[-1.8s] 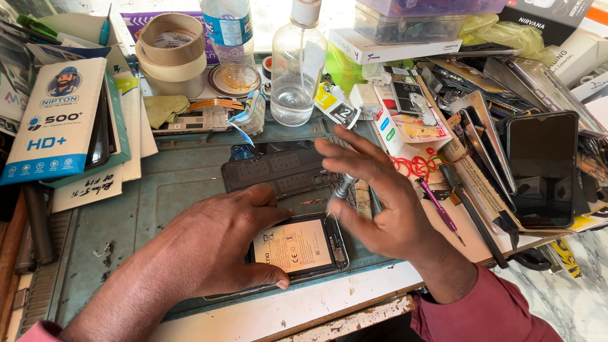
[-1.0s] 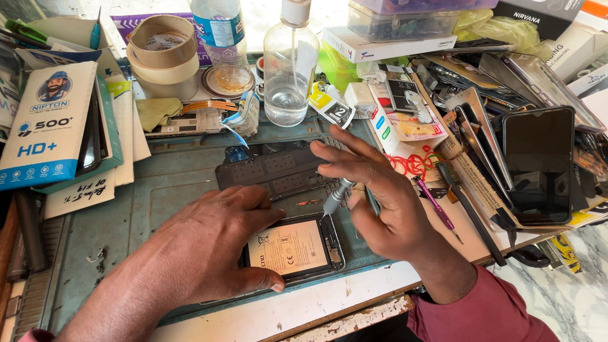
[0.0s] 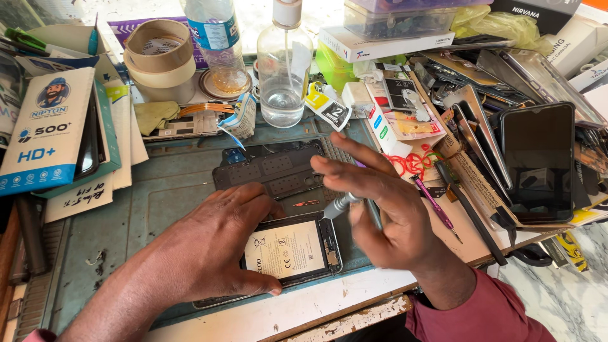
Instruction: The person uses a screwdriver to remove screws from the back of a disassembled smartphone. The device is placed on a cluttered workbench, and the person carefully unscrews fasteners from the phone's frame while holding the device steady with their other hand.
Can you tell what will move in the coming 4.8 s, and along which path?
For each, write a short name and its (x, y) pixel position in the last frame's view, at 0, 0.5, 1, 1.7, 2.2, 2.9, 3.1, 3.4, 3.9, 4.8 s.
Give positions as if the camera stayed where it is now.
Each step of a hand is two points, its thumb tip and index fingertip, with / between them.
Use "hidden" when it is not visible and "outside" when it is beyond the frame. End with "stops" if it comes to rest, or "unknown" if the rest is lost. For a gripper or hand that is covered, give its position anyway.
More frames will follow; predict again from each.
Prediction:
grey precision screwdriver: (343, 201) (336, 197) (334, 200) (339, 184) (310, 146) (311, 134) (315, 131) (340, 136) (346, 212) (319, 134)
left hand: (274, 295)/(276, 220) (273, 293)/(274, 220) (273, 294)/(273, 220) (272, 294)/(276, 227) (271, 277)/(264, 217) (267, 275)/(261, 219) (268, 277)/(261, 219) (269, 295)/(266, 222) (265, 291)/(268, 222) (271, 288)/(267, 224)
right hand: (347, 203)/(326, 177) (334, 227)/(325, 177) (322, 221)/(318, 183) (339, 195)/(349, 135) (303, 157)/(296, 105) (302, 141)/(301, 137) (305, 137)/(303, 133) (328, 145)/(324, 137) (335, 227)/(346, 177) (309, 143)/(312, 129)

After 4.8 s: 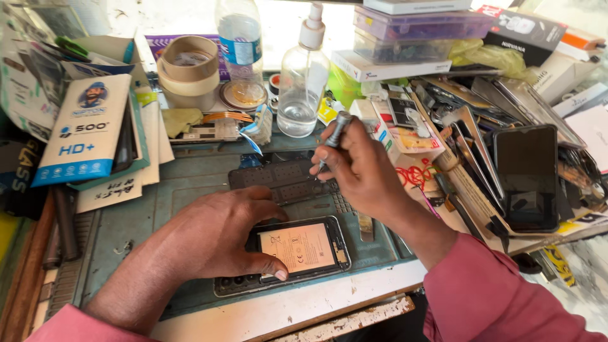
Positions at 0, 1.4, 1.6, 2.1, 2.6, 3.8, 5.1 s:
grey precision screwdriver: (333, 142) (379, 233) (376, 233) (376, 234) (376, 247) (376, 240) (373, 246)
right hand: (324, 150)/(326, 137) (367, 244)/(391, 191) (362, 246)/(381, 195) (363, 248)/(382, 198) (360, 264)/(379, 206) (368, 253)/(388, 198) (373, 267)/(384, 211)

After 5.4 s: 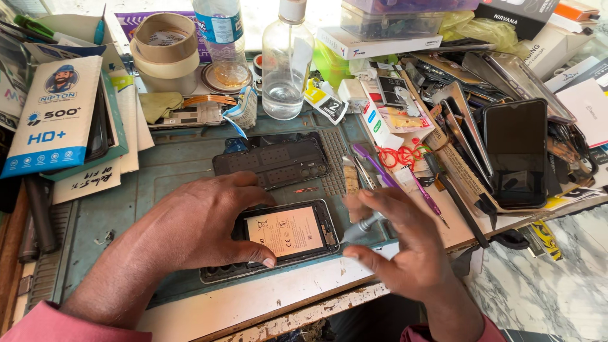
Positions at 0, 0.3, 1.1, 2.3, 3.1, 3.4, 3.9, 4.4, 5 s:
grey precision screwdriver: (361, 228) (367, 222) (366, 220) (356, 249) (330, 246) (339, 243) (337, 244) (345, 244) (339, 251)
right hand: (350, 252)/(366, 192) (354, 234)/(373, 180) (356, 234)/(378, 177) (350, 259)/(345, 241) (339, 253)/(333, 235) (345, 251)/(348, 234) (345, 244)/(341, 234) (351, 256)/(345, 241) (345, 257)/(349, 234)

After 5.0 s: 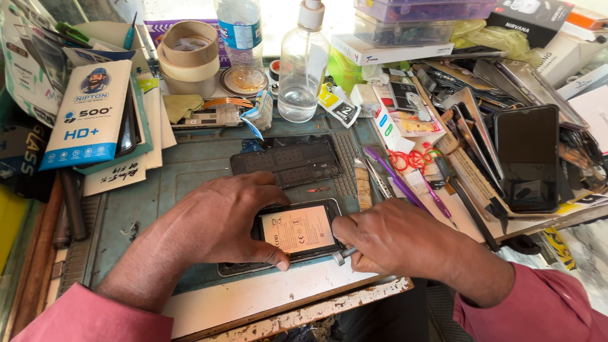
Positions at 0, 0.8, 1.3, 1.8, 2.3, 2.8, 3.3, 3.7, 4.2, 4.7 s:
grey precision screwdriver: (350, 252) (350, 244) (367, 234) (351, 209) (329, 155) (343, 163) (330, 172) (331, 159) (306, 172) (272, 208)
left hand: (287, 271)/(286, 204) (285, 278)/(283, 204) (283, 278)/(283, 204) (285, 277)/(283, 202) (283, 261)/(276, 206) (270, 230)/(268, 197) (263, 221)/(254, 202) (247, 207)/(243, 197) (208, 273)/(226, 215) (219, 271)/(232, 221)
right hand: (355, 258)/(360, 235) (355, 255)/(356, 234) (351, 250)/(347, 233) (344, 217)/(350, 209) (319, 161)/(321, 153) (329, 172)/(332, 154) (314, 187)/(313, 160) (321, 180)/(316, 141) (299, 191)/(308, 123) (273, 232)/(268, 171)

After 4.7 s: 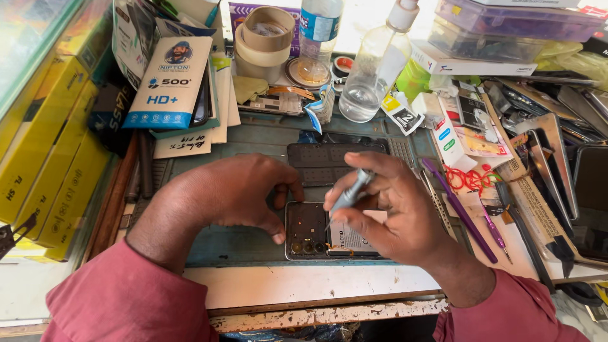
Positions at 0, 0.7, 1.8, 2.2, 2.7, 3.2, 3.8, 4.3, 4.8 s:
grey precision screwdriver: (348, 196) (362, 198) (348, 178) (342, 178) (339, 174) (338, 174) (340, 174) (344, 175) (346, 173)
left hand: (282, 246)/(298, 201) (285, 219)/(293, 196) (288, 218)/(284, 200) (290, 217)/(284, 200) (292, 219)/(285, 201) (290, 218)/(285, 198) (293, 218)/(284, 199) (289, 216)/(285, 197) (293, 217)/(286, 198)
right hand: (343, 219)/(352, 158) (357, 213)/(373, 159) (345, 192)/(353, 140) (336, 192)/(344, 146) (332, 188)/(320, 152) (330, 192)/(321, 149) (358, 184)/(320, 143) (351, 189)/(330, 150) (348, 186)/(331, 146)

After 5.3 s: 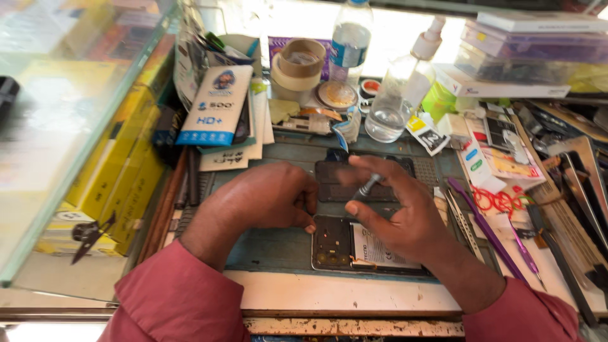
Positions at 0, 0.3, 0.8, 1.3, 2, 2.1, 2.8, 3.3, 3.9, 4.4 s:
grey precision screwdriver: (363, 190) (361, 193) (368, 188) (410, 155) (420, 145) (422, 145) (401, 170) (384, 182) (391, 180) (352, 179)
left hand: (307, 231)/(302, 213) (307, 232)/(302, 214) (308, 233)/(301, 213) (313, 235)/(303, 217) (314, 233)/(300, 217) (315, 231)/(303, 216) (318, 217)/(304, 205) (309, 268)/(314, 206) (329, 279)/(318, 209) (331, 284)/(322, 208)
right hand: (352, 207)/(354, 157) (355, 205)/(353, 150) (358, 206)/(369, 136) (401, 164)/(402, 154) (410, 149)/(414, 143) (409, 148)/(412, 143) (387, 182)/(394, 167) (365, 201)/(370, 184) (372, 195)/(374, 177) (336, 202)/(356, 131)

